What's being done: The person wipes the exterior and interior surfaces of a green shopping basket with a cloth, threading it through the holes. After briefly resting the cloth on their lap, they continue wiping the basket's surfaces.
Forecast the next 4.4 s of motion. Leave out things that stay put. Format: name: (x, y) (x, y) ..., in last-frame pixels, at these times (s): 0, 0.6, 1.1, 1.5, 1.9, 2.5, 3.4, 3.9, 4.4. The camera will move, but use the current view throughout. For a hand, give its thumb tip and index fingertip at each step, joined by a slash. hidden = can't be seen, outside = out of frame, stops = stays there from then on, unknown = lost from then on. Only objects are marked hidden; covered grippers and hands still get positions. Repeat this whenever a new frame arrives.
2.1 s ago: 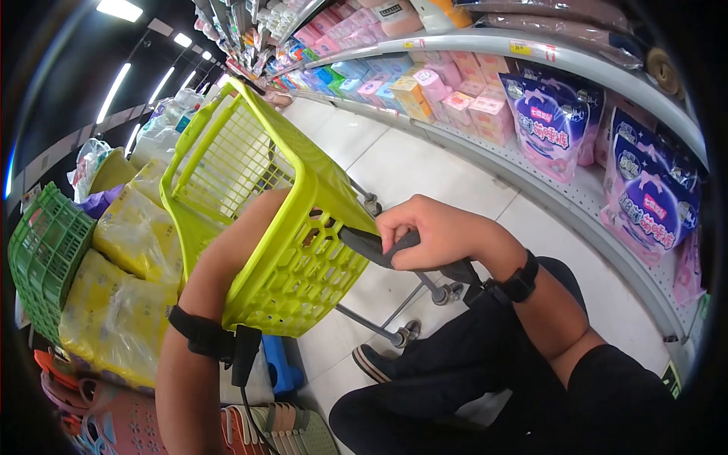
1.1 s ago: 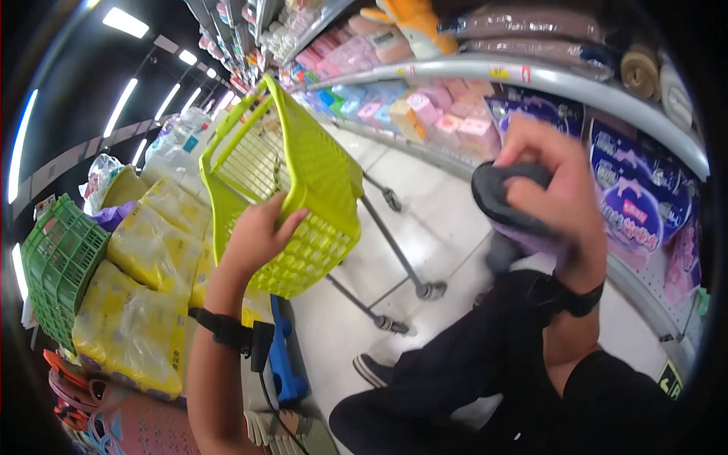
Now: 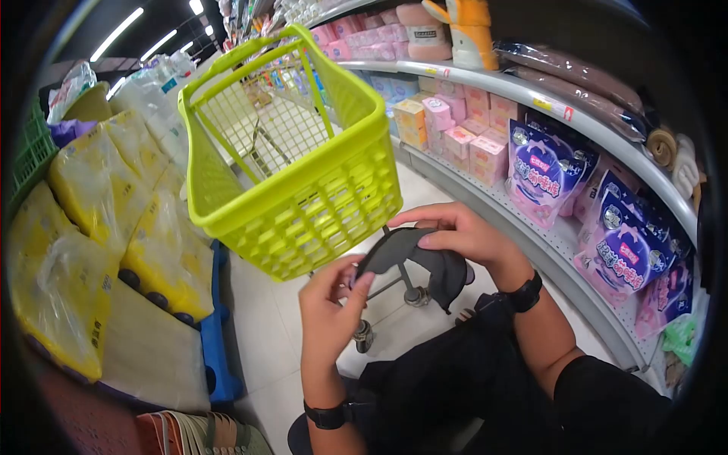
lime green shopping cart basket: (293, 157) (293, 157) (293, 157) (294, 150) (324, 141) (326, 142) (316, 150) (316, 147) (310, 150)
dark grey and purple cloth: (419, 256) (367, 291) (405, 294) (413, 257) (424, 224) (429, 219) (419, 246) (441, 222) (429, 226)
left hand: (374, 279)/(360, 255) (369, 285)/(363, 267) (289, 270)/(263, 242) (247, 215)/(228, 210) (293, 159)/(276, 183) (397, 179)/(384, 200) (378, 204)/(371, 198) (373, 181)/(367, 171) (353, 172)/(345, 166)
right hand: (419, 245)/(392, 223) (372, 293)/(354, 276) (370, 267)/(360, 249) (390, 225)/(391, 212) (400, 219)/(416, 196) (407, 214)/(426, 195) (431, 266)/(429, 245) (441, 232)/(456, 214) (424, 238)/(438, 220)

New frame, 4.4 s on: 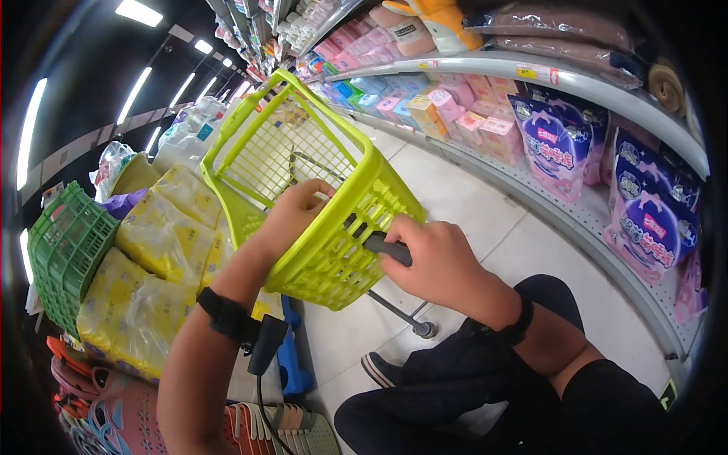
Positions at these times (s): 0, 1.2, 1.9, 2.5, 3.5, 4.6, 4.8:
dark grey and purple cloth: (389, 248) (390, 248) (404, 271) (433, 255) (350, 260) (410, 287) (404, 282)
left hand: (337, 210)/(333, 204) (356, 209)/(352, 198) (344, 208)/(353, 198) (301, 207)/(315, 228) (319, 209)/(340, 227) (325, 218)/(346, 229) (323, 218)/(343, 233)
right hand: (387, 258)/(396, 242) (388, 259)/(393, 240) (428, 274)/(425, 257) (419, 235)/(387, 207) (381, 297)/(348, 274) (374, 281)/(381, 247) (376, 277)/(366, 253)

